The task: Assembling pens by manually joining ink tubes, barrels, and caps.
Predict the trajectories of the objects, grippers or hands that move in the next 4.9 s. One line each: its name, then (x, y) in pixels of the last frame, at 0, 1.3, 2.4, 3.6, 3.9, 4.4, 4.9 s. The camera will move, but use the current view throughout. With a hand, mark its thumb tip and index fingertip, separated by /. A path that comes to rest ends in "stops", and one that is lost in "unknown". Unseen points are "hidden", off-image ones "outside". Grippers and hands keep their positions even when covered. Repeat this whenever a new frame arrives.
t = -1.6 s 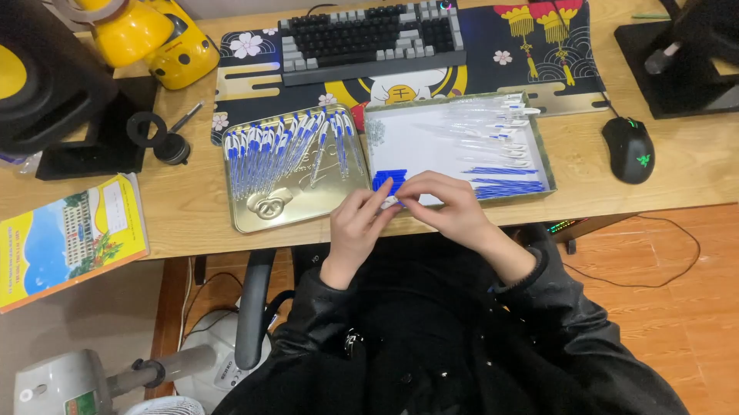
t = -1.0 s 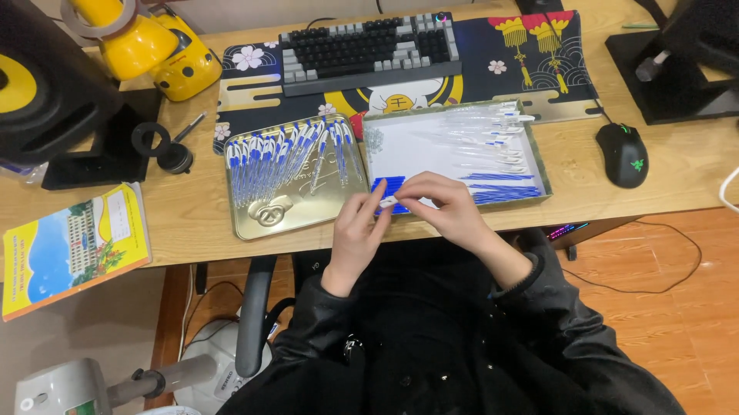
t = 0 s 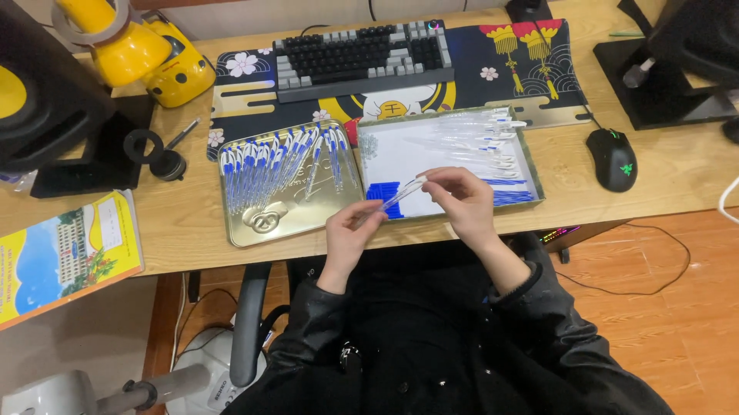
clear pen barrel with blue grip and white clip: (395, 198) (370, 197) (369, 190) (360, 192) stops
thin blue ink tube: hidden (478, 186) (438, 164) hidden hidden hidden hidden
blue pen push cap: hidden hidden hidden hidden (388, 180) (394, 164) (413, 171)
left hand: (386, 215)/(383, 201) (351, 201)/(361, 194) (343, 197)/(352, 189) stops
right hand: (424, 185)/(428, 176) (485, 190)/(485, 189) (424, 169)/(421, 166) (394, 187)/(389, 180) (397, 185)/(390, 177) (398, 176)/(392, 164) (402, 179)/(404, 171)

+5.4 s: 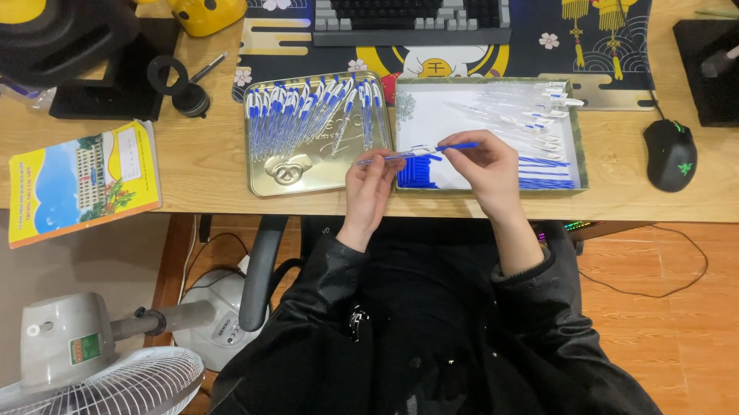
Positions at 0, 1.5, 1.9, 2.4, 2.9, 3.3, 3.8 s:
blue pen push cap: (457, 146) (437, 155) (438, 166) (436, 171) (428, 173) (432, 161) (436, 162)
right hand: (443, 151)/(449, 141) (447, 186)/(441, 154) (468, 178)/(452, 165) (462, 194)/(450, 165) (446, 204)/(436, 167) (444, 207)/(438, 164) (445, 200)/(438, 160)

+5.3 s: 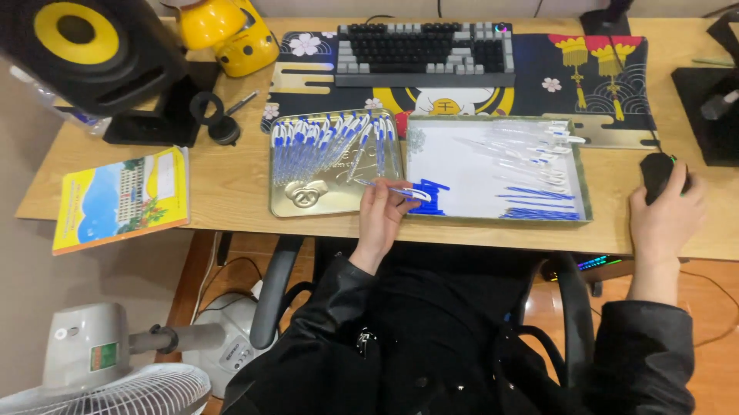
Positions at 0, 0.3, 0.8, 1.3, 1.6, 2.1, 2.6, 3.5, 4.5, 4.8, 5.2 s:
clear pen barrel with blue grip and white clip: (395, 189) (385, 186) (377, 181) (370, 181) (376, 183) (371, 181) (370, 188) (371, 163) hidden hidden hidden
black computer mouse: (663, 179) (625, 166) (627, 167) (628, 168) (628, 167) (629, 167) (632, 168) (641, 175) (641, 175) (641, 175) (634, 169)
left hand: (382, 183)/(397, 186) (369, 179)/(384, 175) (377, 180)/(395, 180) (377, 179)/(397, 182) (381, 183)/(400, 186) (380, 181)/(396, 179) (397, 190)/(398, 191) (352, 158)/(378, 134) (417, 168)/(424, 144) (376, 174)/(374, 162) (382, 177)/(384, 170)
right hand: (645, 191)/(680, 162) (613, 175)/(629, 146) (615, 176)/(631, 151) (617, 175)/(634, 148) (616, 175)/(631, 150) (617, 176)/(633, 150) (622, 177)/(646, 151) (558, 157)/(565, 145) (417, 174)/(418, 174) (541, 120)/(544, 109) (617, 167)/(646, 143)

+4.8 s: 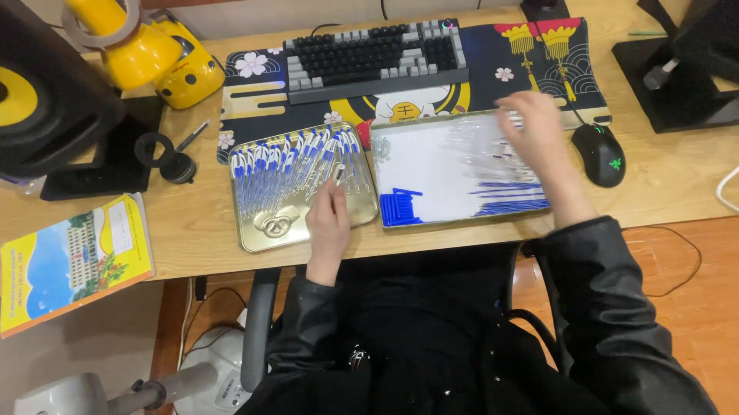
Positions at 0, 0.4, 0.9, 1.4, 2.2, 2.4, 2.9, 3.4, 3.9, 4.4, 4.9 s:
clear pen barrel with blue grip and white clip: (335, 181) (345, 184) (344, 184) (349, 184) (339, 187) (341, 185) (344, 179) (357, 186) (392, 215) (400, 215) (398, 217)
left hand: (342, 192)/(339, 181) (349, 196)/(350, 186) (348, 195)/(346, 182) (349, 196)/(349, 186) (346, 193)/(340, 184) (348, 193)/(342, 186) (350, 191)/(345, 181) (357, 193)/(357, 185) (400, 214)/(397, 208) (412, 220)/(402, 212) (407, 219)/(400, 213)
right hand: (497, 114)/(498, 103) (575, 148)/(597, 122) (573, 151)/(583, 131) (586, 152)/(599, 133) (399, 160)/(393, 153) (384, 160)/(380, 152) (381, 154)/(376, 143) (419, 152)/(418, 144) (439, 208)/(438, 200) (429, 216)/(429, 209) (430, 215)/(430, 208)

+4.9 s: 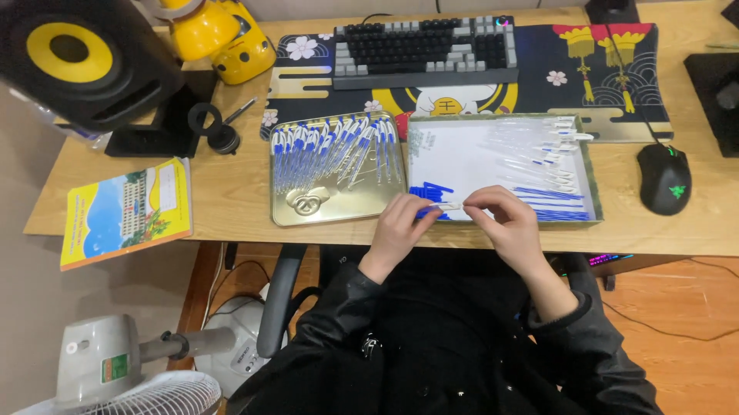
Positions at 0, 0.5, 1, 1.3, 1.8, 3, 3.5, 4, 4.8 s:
clear pen barrel with blue grip and white clip: (432, 209) (431, 209) (429, 207) (422, 201) (424, 199) (419, 201) (419, 201) (421, 202) (415, 197)
thin blue ink tube: hidden hidden hidden hidden hidden (549, 169) (503, 177) (494, 176) hidden
left hand: (441, 211)/(434, 205) (441, 214)/(435, 206) (439, 211)/(436, 202) (428, 204)/(425, 194) (430, 203)/(426, 195) (427, 206)/(423, 194) (428, 205)/(423, 195) (428, 204)/(424, 195) (423, 201)/(418, 192)
right hand: (465, 210)/(466, 203) (462, 209)/(460, 202) (462, 210)/(456, 200) (510, 185)/(499, 172) (532, 202)/(532, 199) (548, 169)/(543, 166) (497, 180)/(499, 170) (488, 179)/(490, 170) (448, 192)/(444, 184)

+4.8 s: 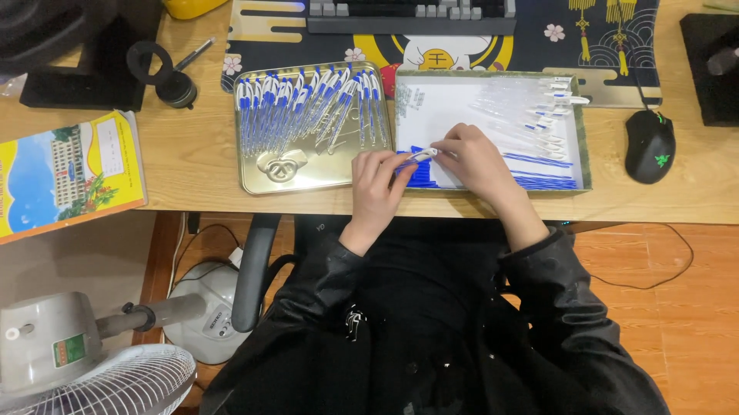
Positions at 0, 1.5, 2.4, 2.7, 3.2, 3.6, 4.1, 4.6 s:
clear pen barrel with blue grip and white clip: (406, 161) (425, 171) (420, 169) (416, 168) (417, 166) (415, 167) stops
blue pen push cap: hidden (471, 174) (461, 162) (458, 168) (448, 162) stops
left hand: (415, 166)/(411, 155) (427, 176)/(428, 160) (424, 176)/(423, 159) (421, 172)/(419, 158) (421, 172)/(419, 148) (420, 171)/(420, 158) (420, 171)/(418, 147) (418, 169)/(413, 150)
right hand: (440, 155)/(435, 147) (484, 176)/(480, 172) (476, 175)/(470, 158) (478, 177)/(469, 155) (454, 194)/(447, 158) (465, 184)/(462, 149) (453, 199)/(448, 157) (455, 197)/(452, 155)

